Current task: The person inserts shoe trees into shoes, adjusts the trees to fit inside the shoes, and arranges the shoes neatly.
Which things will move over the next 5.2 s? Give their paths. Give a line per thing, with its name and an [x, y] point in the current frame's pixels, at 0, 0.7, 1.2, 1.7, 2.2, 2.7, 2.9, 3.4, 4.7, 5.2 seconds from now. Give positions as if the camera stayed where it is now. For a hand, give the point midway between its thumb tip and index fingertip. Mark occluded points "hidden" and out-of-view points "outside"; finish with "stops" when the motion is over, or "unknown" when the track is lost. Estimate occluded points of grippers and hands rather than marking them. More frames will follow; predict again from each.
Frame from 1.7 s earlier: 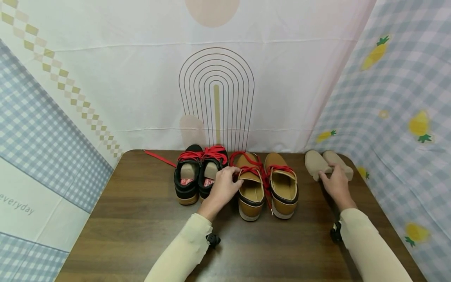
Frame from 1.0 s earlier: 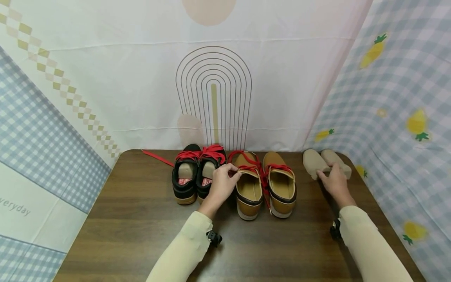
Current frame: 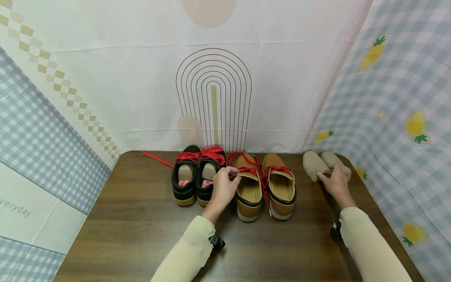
beige shoe tree: [314, 164] [314, 165] [314, 164] [314, 164] [314, 165] [316, 166] [315, 166] [314, 166] [301, 166] [293, 169]
right hand: [324, 169] [324, 169] [325, 169] [324, 169] [325, 169] [327, 169] [327, 169] [328, 169] [317, 169] [310, 172]

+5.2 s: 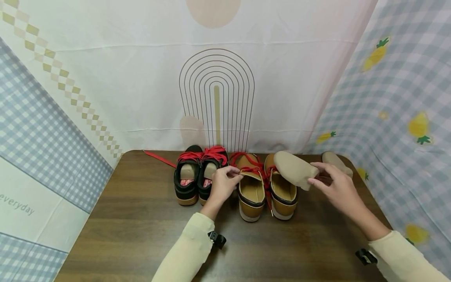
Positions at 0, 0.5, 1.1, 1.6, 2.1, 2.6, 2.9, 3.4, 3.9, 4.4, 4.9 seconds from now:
beige shoe tree: [295, 169] [285, 175] [279, 182] [276, 188] [271, 195] [267, 198] [264, 198] [259, 196] [256, 195] [254, 192] [252, 191]
right hand: [312, 172] [303, 178] [296, 186] [292, 191] [286, 196] [281, 199] [276, 198] [270, 199] [265, 196] [261, 193] [260, 191]

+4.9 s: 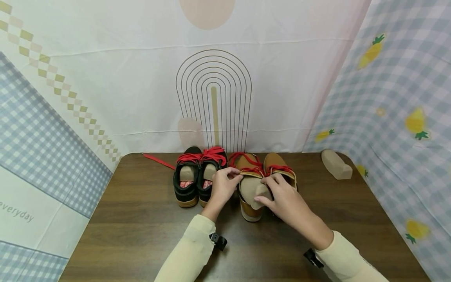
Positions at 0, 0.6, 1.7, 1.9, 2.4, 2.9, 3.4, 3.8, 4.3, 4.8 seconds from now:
right hand: [259, 191] [257, 189] [255, 184] [255, 183] [254, 182] [254, 181] [253, 180] stops

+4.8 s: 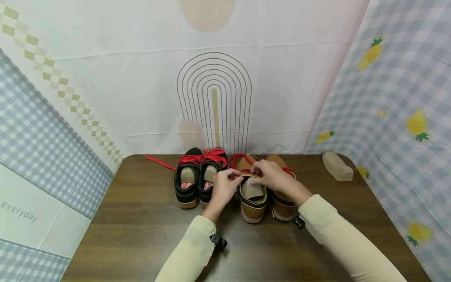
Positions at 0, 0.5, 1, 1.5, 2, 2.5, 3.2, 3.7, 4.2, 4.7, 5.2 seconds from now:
left hand: [244, 175] [244, 176] [244, 175] [244, 176] [244, 176] [244, 176] [244, 177] [243, 176] [244, 170] [264, 167] [275, 165]
right hand: [252, 178] [252, 180] [251, 181] [251, 179] [250, 176] [250, 177] [259, 178] [275, 174] [293, 172] [312, 170] [329, 167]

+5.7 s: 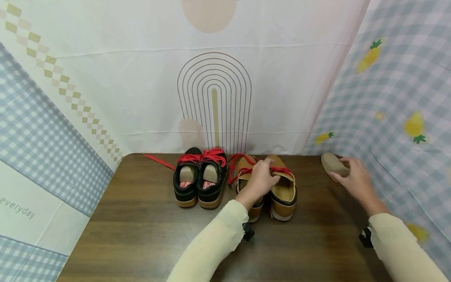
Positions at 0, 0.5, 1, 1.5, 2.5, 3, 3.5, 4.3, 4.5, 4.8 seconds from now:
right hand: [337, 166] [343, 168] [346, 168] [345, 170] [346, 171] [346, 171] [345, 172] [344, 174] stops

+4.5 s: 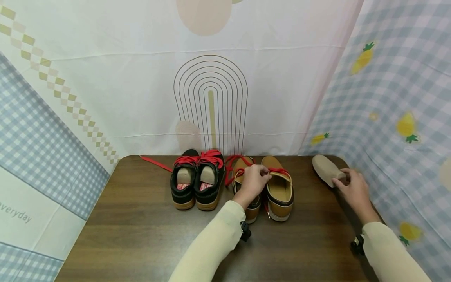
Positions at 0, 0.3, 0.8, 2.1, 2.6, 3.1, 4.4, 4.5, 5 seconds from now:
beige shoe tree: [327, 170] [326, 172] [324, 173] [316, 178] [312, 180] [306, 183] [293, 194] [292, 194] [287, 192]
right hand: [339, 174] [338, 175] [337, 177] [331, 179] [327, 180] [321, 182] [304, 193] [302, 193] [295, 192]

